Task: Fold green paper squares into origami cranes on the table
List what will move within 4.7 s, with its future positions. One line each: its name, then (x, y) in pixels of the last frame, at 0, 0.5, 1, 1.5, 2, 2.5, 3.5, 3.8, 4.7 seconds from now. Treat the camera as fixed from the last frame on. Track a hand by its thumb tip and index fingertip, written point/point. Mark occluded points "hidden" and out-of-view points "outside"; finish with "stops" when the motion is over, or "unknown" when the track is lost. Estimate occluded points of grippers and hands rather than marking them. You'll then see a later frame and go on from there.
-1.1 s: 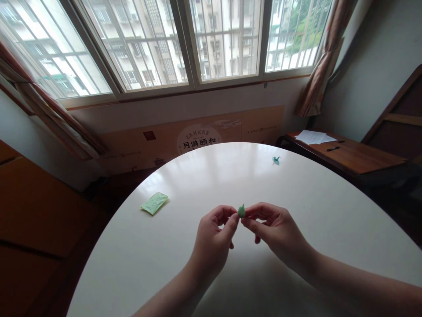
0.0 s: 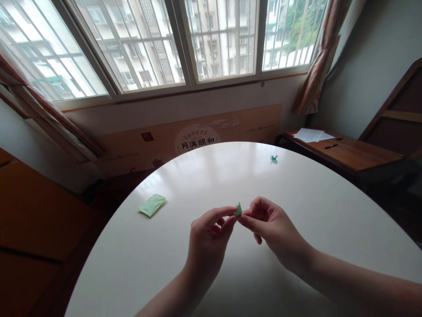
left hand: (234, 218)/(239, 213) (236, 218)/(239, 218) (235, 223)/(240, 224) (235, 220)/(234, 221) (243, 214)/(241, 222) (238, 216)/(238, 223) (241, 215)/(239, 222) (244, 218)/(239, 223) (236, 219)/(240, 217)
right hand: (239, 219)/(252, 219) (239, 218)/(252, 220) (239, 220)/(246, 217) (238, 222)/(244, 214) (241, 218)/(246, 212) (239, 215)/(239, 212) (239, 218)/(233, 222) (238, 224)/(241, 224) (237, 224)/(243, 223)

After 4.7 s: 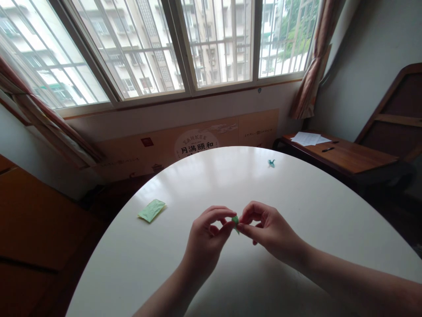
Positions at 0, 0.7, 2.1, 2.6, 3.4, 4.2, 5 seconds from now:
left hand: (234, 223)/(237, 221) (237, 225)/(240, 226) (241, 223)/(241, 226) (239, 219)/(238, 226) (241, 221)/(236, 231) (239, 224)/(238, 226) (236, 218)/(235, 222)
right hand: (235, 228)/(241, 226) (240, 223)/(244, 222) (240, 222)/(241, 205) (239, 213)/(237, 219) (235, 228)/(234, 224) (239, 229)/(237, 232) (237, 229)/(233, 227)

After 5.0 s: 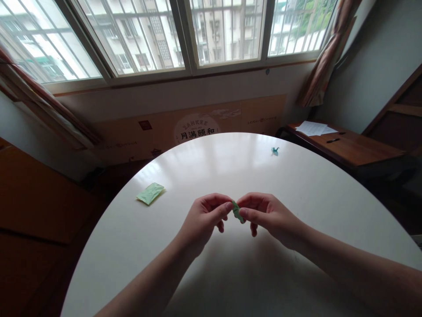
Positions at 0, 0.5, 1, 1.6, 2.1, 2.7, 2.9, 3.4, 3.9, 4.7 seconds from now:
left hand: (236, 204)/(236, 207) (234, 200)/(232, 198) (243, 209)/(241, 213) (241, 208)/(237, 210) (237, 207)/(235, 214) (238, 208)/(237, 218) (238, 209)/(237, 220) (235, 207)/(238, 210) (239, 213)/(239, 216) (237, 214)/(237, 219)
right hand: (238, 215)/(233, 213) (239, 212)/(240, 209) (239, 215)/(241, 216) (239, 210)/(241, 200) (241, 210)/(240, 210) (239, 213)/(238, 214) (240, 214)/(238, 215) (238, 218)/(236, 215) (238, 220)/(240, 220) (235, 226)/(235, 221)

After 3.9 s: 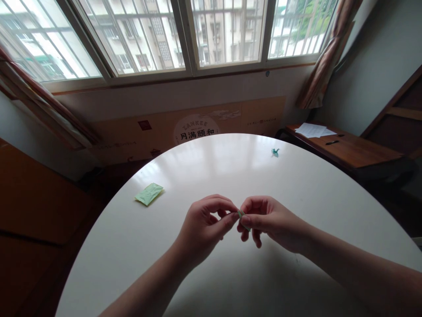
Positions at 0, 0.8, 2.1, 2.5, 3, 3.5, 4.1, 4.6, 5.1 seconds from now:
green origami paper crane: (241, 217) (239, 215) (243, 220) (241, 224) (242, 229) (250, 221) (249, 224) (247, 223) (246, 221)
left hand: (241, 215)/(241, 218) (238, 216)/(239, 221) (242, 221)/(242, 222) (235, 230)/(237, 232) (233, 231)/(236, 234) (239, 212)/(238, 215) (247, 219)/(242, 222) (238, 219)/(239, 218) (237, 219)/(240, 223)
right hand: (240, 223)/(241, 222) (236, 229)/(236, 223) (241, 225)/(241, 227) (241, 237)/(239, 233) (246, 235)/(245, 237) (245, 216)/(247, 221) (245, 219)/(246, 226) (242, 218)/(245, 224) (241, 219)/(241, 223)

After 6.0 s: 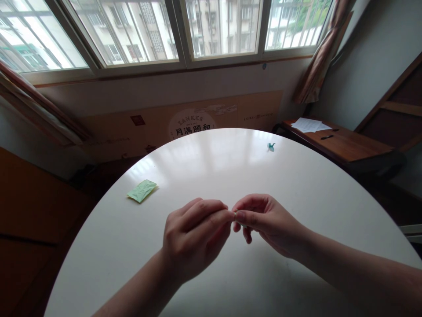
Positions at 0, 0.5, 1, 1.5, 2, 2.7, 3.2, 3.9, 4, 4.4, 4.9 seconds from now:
green origami paper crane: (235, 215) (235, 210) (235, 206) (235, 214) (234, 213) (235, 216) (236, 217) (236, 213) stops
left hand: (227, 218)/(235, 218) (225, 209)/(230, 209) (235, 209)/(235, 213) (228, 207)/(227, 211) (225, 205)/(228, 202) (237, 216)/(235, 221) (237, 214)/(233, 222) (237, 210)/(235, 216) (236, 209)/(233, 215) (228, 215)/(229, 217) (227, 221)/(231, 226)
right hand: (233, 218)/(232, 216) (237, 208)/(237, 211) (233, 215)/(234, 201) (235, 198)/(225, 231) (233, 216)/(238, 223) (235, 221)/(240, 227) (236, 222)/(240, 227) (234, 218)/(239, 225) (233, 217)/(238, 224) (232, 216)/(236, 222) (232, 221)/(231, 223)

